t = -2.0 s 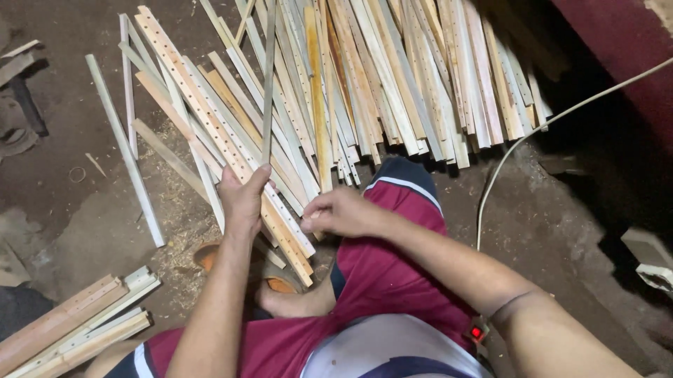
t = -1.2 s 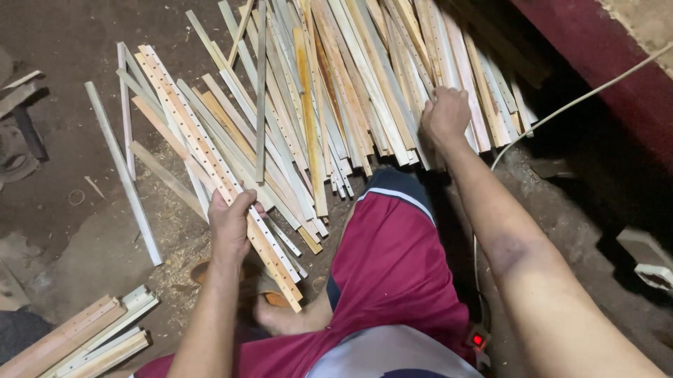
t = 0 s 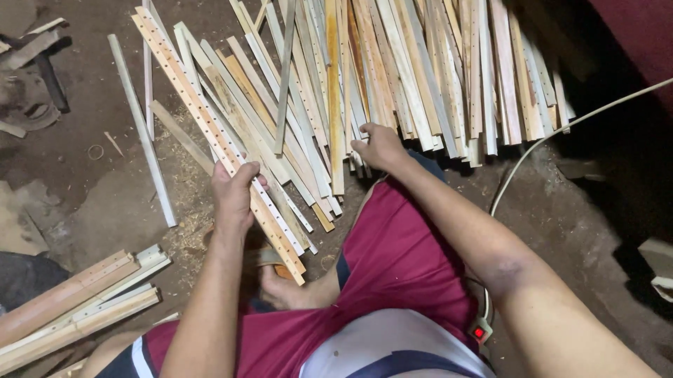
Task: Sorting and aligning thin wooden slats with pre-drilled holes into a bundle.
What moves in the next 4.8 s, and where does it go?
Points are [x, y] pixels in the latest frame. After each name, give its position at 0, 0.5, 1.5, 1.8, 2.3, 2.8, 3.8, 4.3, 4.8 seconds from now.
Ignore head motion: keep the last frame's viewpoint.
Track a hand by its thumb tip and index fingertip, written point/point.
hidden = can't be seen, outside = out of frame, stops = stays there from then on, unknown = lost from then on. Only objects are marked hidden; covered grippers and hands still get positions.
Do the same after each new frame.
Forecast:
bundle of orange and white drilled slats: [219, 145] [214, 146] [213, 139] [214, 148] [239, 147] [235, 159] [249, 159] [243, 157] [248, 161]
pale yellow-green slat: hidden hidden hidden hidden hidden hidden [385, 12] [365, 60] [365, 60]
yellow-orange stained slat: [334, 94] [335, 80] [303, 115] [304, 99] stops
left hand: [255, 164]/[242, 154] [252, 168]/[238, 158] [255, 170]/[239, 159] [252, 169]/[239, 161] [269, 160]/[258, 152] [265, 178]/[256, 172] [278, 186]/[270, 175] [275, 192]/[263, 182] [282, 190]/[271, 181]
right hand: [353, 143]/[363, 132] [324, 164]/[333, 152] [290, 183]/[302, 170] [333, 141]/[339, 137] [551, 39]/[559, 43] [547, 29]/[542, 29] [437, 97]/[440, 86] outside [477, 30]/[484, 42]

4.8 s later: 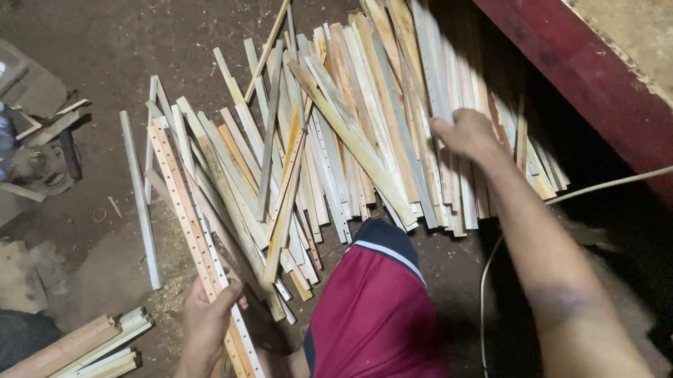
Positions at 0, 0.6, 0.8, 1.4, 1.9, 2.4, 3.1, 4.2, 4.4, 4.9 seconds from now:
bundle of orange and white drilled slats: [206, 257] [217, 252] [224, 238] [209, 243] [216, 235] [210, 239] [190, 249] [126, 264] [99, 286] [111, 270]
white drilled slat: hidden [329, 141] [308, 179] hidden hidden hidden hidden hidden hidden hidden
pale grey slat: [433, 68] [347, 179] [347, 179] [382, 131] [228, 269] [153, 309] hidden hidden hidden hidden
left hand: [239, 288]/[230, 276] [246, 268]/[237, 253] [250, 259]/[242, 240] [239, 265]/[229, 247] [244, 257]/[234, 237] [237, 259]/[227, 237] [210, 261]/[211, 250] [144, 247]/[139, 232] [95, 266]/[88, 248] [83, 251]/[101, 237]
right hand: [440, 127]/[450, 134] [388, 223]/[382, 219] [335, 272]/[337, 256] [383, 186]/[406, 176] [314, 277]/[309, 272] [274, 323]/[267, 296] [257, 331]/[257, 301] [265, 352]/[235, 301] [313, 276]/[287, 262] [253, 354]/[245, 317]

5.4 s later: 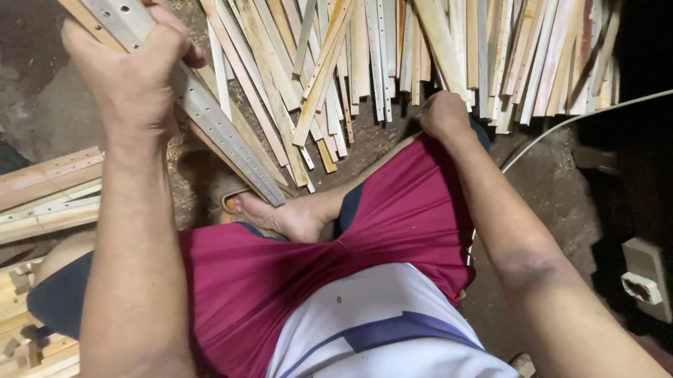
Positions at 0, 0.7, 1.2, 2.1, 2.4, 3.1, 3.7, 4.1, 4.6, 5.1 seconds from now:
bundle of orange and white drilled slats: [168, 73] [184, 98] [249, 83] [313, 118] [322, 108] [331, 130] [204, 64] [141, 66] [211, 74] [161, 46]
tan rubber band: hidden hidden hidden [418, 30] [354, 102] outside hidden hidden hidden hidden
tan rubber band: hidden hidden hidden hidden hidden hidden [395, 148] [377, 132] [363, 120] [363, 109]
left hand: [177, 22]/[128, 1] [221, 55]/[194, 36] [276, 114]/[262, 79] [316, 142]/[329, 102] [346, 128]/[343, 106] [331, 157]/[341, 128] outside [292, 76]/[294, 72] [256, 46]/[218, 10] [227, 48]/[198, 14]
right hand: [426, 119]/[426, 114] [381, 143]/[387, 145] [376, 144]/[380, 144] [416, 28]/[416, 28] [368, 97]/[371, 91] outside [312, 186]/[299, 147] [352, 117]/[342, 91] [361, 131]/[363, 131] [366, 110]/[364, 112]

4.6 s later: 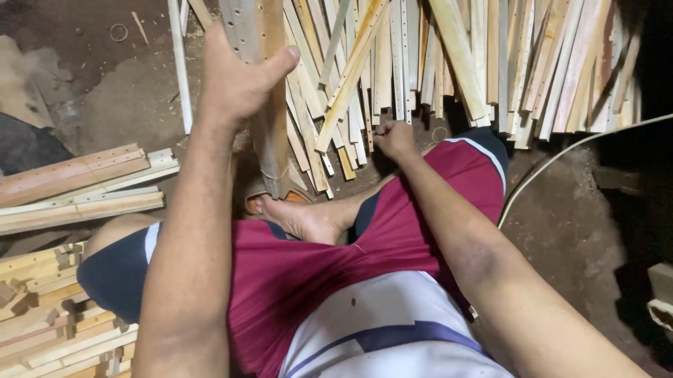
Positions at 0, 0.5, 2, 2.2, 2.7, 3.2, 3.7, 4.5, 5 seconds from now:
bundle of orange and white drilled slats: [260, 73] [241, 52] [248, 34] [167, 43] outside outside [64, 211] stops
pale yellow-green slat: [457, 47] [457, 47] [457, 47] [457, 47] [457, 47] [457, 47] [457, 47] [439, 20] [287, 92]
tan rubber band: [379, 130] [381, 118] [164, 36] outside hidden hidden hidden hidden hidden
left hand: [292, 55]/[261, 24] [272, 54]/[248, 25] [227, 28]/[226, 50] outside outside outside/[1, 181] [105, 11]/[152, 41] [300, 75]/[301, 86] [302, 88]/[302, 100]
right hand: [377, 140]/[378, 141] [383, 119]/[381, 121] [301, 141]/[274, 57] [261, 191]/[259, 149] [73, 188]/[52, 167] [21, 191]/[24, 180] [134, 16]/[138, 76] [455, 76]/[446, 96] [323, 182]/[312, 195]

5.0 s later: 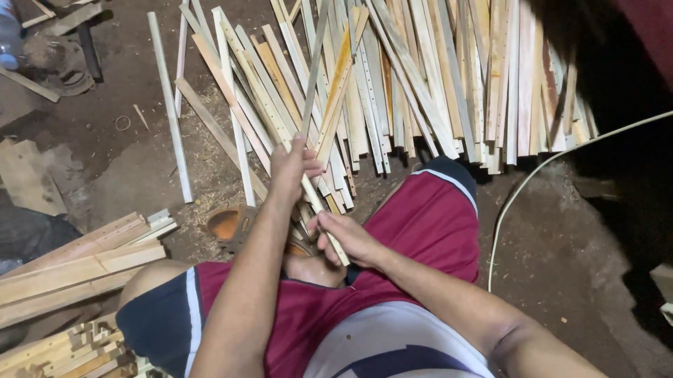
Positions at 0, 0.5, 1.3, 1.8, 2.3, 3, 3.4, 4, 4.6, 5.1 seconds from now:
bundle of yellow and pale drilled slats: hidden hidden hidden [275, 133] [251, 127] [249, 139] [252, 140] [254, 136] [262, 136] [270, 133]
pale yellow-green slat: [282, 136] [255, 143] [267, 142] hidden hidden hidden hidden hidden hidden hidden
yellow-orange stained slat: [334, 100] [334, 109] [353, 99] hidden hidden hidden hidden hidden hidden hidden
pair of white drilled slats: [371, 105] [371, 105] [371, 105] [371, 105] [371, 105] [371, 105] [379, 90] [370, 88] [359, 108] [283, 132]
left hand: [294, 134]/[295, 144] [262, 132]/[266, 145] [278, 135]/[279, 146] [278, 127]/[289, 140] [263, 122]/[271, 138] [262, 127]/[258, 142] [265, 129]/[261, 141] [270, 130]/[265, 144] [279, 133]/[275, 145] [287, 127]/[281, 136]
right hand: [322, 213]/[313, 226] [317, 137]/[339, 125] [344, 187]/[358, 178] [318, 199]/[309, 197] [337, 180]/[337, 171] [384, 151]/[391, 151] [384, 155]/[396, 160] [380, 156]/[388, 165] [374, 177]/[368, 187] [325, 221]/[323, 234]

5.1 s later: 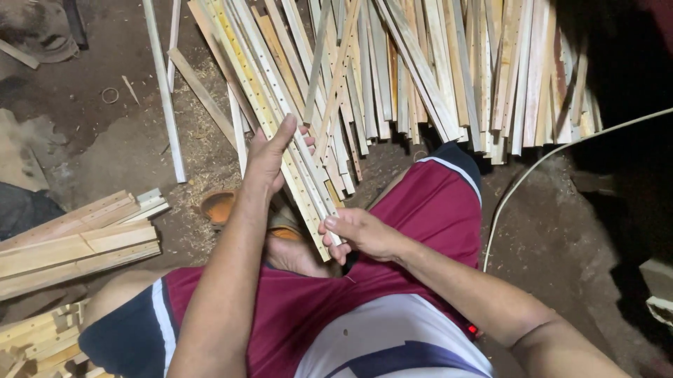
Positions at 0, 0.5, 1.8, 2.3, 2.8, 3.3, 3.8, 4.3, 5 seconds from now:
bundle of yellow and pale drilled slats: [273, 121] [255, 124] [243, 125] [258, 129] [262, 119] [230, 107] [200, 111] [215, 132] [186, 116]
narrow white drilled slat: hidden hidden hidden [355, 49] [321, 99] hidden hidden hidden hidden
left hand: [292, 115]/[284, 124] [280, 135]/[267, 127] [261, 137]/[242, 133] [275, 132]/[238, 125] [282, 124]/[267, 118] [259, 106]/[238, 120] [202, 93]/[222, 99] [189, 90]/[191, 100] [218, 101]/[205, 90]
right hand: [327, 218]/[324, 232] [371, 129]/[382, 126] [338, 132]/[343, 133] [373, 128]/[378, 108] [342, 165]/[333, 162] [301, 213]/[309, 152] [328, 237]/[317, 192] [409, 152]/[358, 153] [364, 170]/[359, 166]

